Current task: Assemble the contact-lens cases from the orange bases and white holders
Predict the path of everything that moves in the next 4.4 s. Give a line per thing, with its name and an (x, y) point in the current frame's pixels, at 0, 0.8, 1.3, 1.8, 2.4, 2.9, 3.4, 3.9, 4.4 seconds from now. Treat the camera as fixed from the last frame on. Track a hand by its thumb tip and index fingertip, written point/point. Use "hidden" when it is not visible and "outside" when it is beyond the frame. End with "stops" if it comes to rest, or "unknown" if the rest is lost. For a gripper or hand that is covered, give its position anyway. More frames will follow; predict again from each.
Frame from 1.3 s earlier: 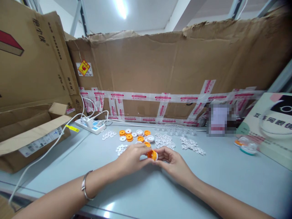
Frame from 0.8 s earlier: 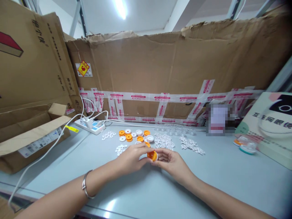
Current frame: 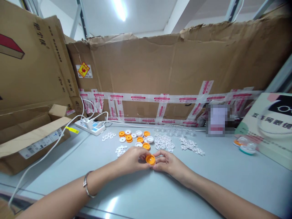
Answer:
white lens holder stem: hidden (183, 147) (178, 141) (158, 156) (151, 146) (151, 147) (150, 146) (152, 148) (152, 148)
white perforated lens basket flap: hidden hidden hidden hidden (169, 148) (166, 145) (164, 142) (154, 147) (153, 148)
left hand: (151, 166)/(153, 161) (150, 168)/(152, 166) (155, 166)/(155, 154) (155, 156)/(158, 156) (148, 147)/(148, 148) (148, 148)/(148, 149) (147, 147)/(148, 147) (151, 150)/(151, 150) (150, 150)/(150, 150)
right hand: (151, 167)/(154, 158) (184, 149)/(180, 150) (176, 140)/(177, 143) (154, 152)/(159, 151) (168, 150)/(170, 149) (168, 147)/(166, 146) (164, 143)/(165, 142) (156, 150)/(155, 148) (158, 155)/(153, 151)

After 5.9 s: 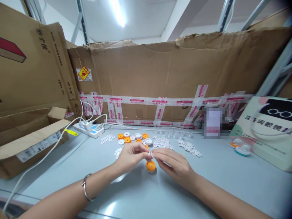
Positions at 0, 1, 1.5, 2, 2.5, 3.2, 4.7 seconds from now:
white lens holder stem: (151, 153) (151, 154) (151, 152) (147, 145) (148, 148) (150, 150) (152, 153)
white perforated lens basket flap: (151, 153) (152, 154) (153, 153) (148, 145) (149, 148) (151, 150) (153, 153)
white perforated lens basket flap: hidden hidden hidden (162, 149) (161, 147) (157, 145) (155, 153)
left hand: (152, 156)/(148, 155) (152, 152)/(148, 153) (149, 153)/(151, 154) (145, 147)/(144, 149) (146, 149)/(145, 151) (147, 151)/(148, 152) (149, 155)/(149, 157)
right hand: (160, 161)/(151, 157) (156, 156)/(150, 153) (154, 150)/(153, 148) (163, 149)/(162, 149) (161, 146)/(163, 148) (159, 146)/(157, 143) (153, 154)/(153, 150)

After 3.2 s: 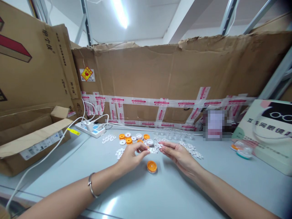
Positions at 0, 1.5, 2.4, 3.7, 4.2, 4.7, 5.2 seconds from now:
orange case base with white rim: (152, 167) (152, 167) (152, 165) (152, 165) (150, 159) (151, 158) (152, 158)
white lens holder stem: (152, 150) (154, 153) (153, 162) (152, 162) (149, 154) (151, 154) (152, 153)
white perforated lens basket flap: (159, 146) (157, 153) hidden hidden hidden hidden hidden
clear plastic case cup: hidden hidden hidden (196, 136) (195, 131) (155, 149) (153, 151)
left hand: (149, 151)/(150, 153) (152, 155)/(151, 157) (155, 172)/(152, 165) (154, 172)/(151, 165) (154, 166)/(150, 157) (156, 163)/(156, 157) (156, 163)/(157, 155)
right hand: (162, 147)/(159, 143) (155, 155)/(155, 150) (155, 162)/(148, 163) (194, 132)/(192, 130) (194, 128)/(194, 125) (158, 146)/(155, 140) (155, 151)/(151, 147)

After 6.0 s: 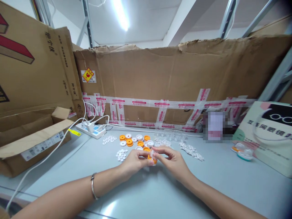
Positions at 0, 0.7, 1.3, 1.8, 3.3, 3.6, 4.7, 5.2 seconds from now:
orange case base with white rim: (152, 159) (153, 156) (154, 159) (154, 159) (152, 162) (151, 161) (156, 164) (158, 167)
white lens holder stem: (152, 155) (155, 149) (156, 153) (155, 153) (157, 160) (157, 159) (157, 156) (158, 159)
clear plastic case cup: (153, 153) (155, 147) (157, 151) (156, 152) (158, 158) (158, 158) (157, 154) (158, 157)
left hand: (156, 163)/(157, 158) (157, 165)/(158, 154) (158, 168)/(156, 147) (160, 167)/(155, 158) (158, 168)/(158, 161) (158, 167)/(156, 160) (153, 168)/(154, 163) (153, 170)/(156, 166)
right hand: (153, 153)/(151, 150) (157, 161)/(153, 142) (159, 162)/(157, 143) (157, 163)/(153, 146) (160, 161)/(153, 158) (158, 160)/(155, 158) (161, 167)/(151, 148) (163, 172)/(152, 152)

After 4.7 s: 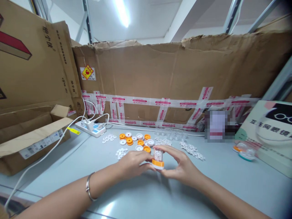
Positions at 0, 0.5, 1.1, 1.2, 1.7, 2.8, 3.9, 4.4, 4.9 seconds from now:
orange case base with white rim: (158, 164) (160, 168) (158, 159) (158, 157) (227, 143) hidden hidden (234, 150) (234, 150)
clear plastic case cup: (158, 155) (160, 157) (158, 150) (159, 150) (229, 138) hidden hidden (235, 145) (235, 145)
white round cap: (123, 142) (123, 142) (123, 142) (123, 142) (123, 142) (123, 142) (147, 165) stops
small white gear with shaft: hidden hidden hidden hidden hidden hidden (115, 138) (116, 138) (138, 170)
left hand: (154, 168)/(156, 163) (154, 171)/(157, 166) (156, 162)/(157, 159) (156, 164)/(156, 158) (153, 160)/(153, 159) (121, 145)/(122, 145) (111, 137)/(114, 138) (114, 137)/(116, 139) (139, 159)/(139, 159)
right hand: (163, 168)/(153, 148) (165, 172)/(154, 152) (157, 165)/(155, 147) (158, 158)/(156, 145) (223, 139)/(229, 137) (221, 133)/(224, 132) unknown

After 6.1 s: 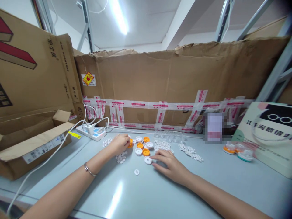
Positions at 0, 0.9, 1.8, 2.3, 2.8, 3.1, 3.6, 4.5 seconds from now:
small white gear with shaft: (136, 172) (137, 171) (150, 171) (152, 171) (152, 171) (152, 171) (151, 171) hidden
orange round case base: (130, 142) (150, 174) (150, 172) (152, 172) (152, 172) (152, 172) (151, 171) (151, 169)
small white gear: hidden hidden hidden hidden hidden (108, 150) (149, 165) hidden
left hand: (129, 142)/(129, 145) (133, 176)/(138, 171) (127, 147)/(128, 148) (103, 153)/(106, 153) (106, 153)/(107, 154) (105, 152)/(106, 154) (148, 165)/(148, 167) (149, 169)/(148, 171)
right hand: (154, 165)/(149, 160) (151, 184)/(147, 169) (151, 178)/(148, 170) (154, 177)/(150, 171) (154, 177)/(150, 171) (154, 176)/(149, 171) (153, 176)/(148, 171) (150, 173)/(146, 167)

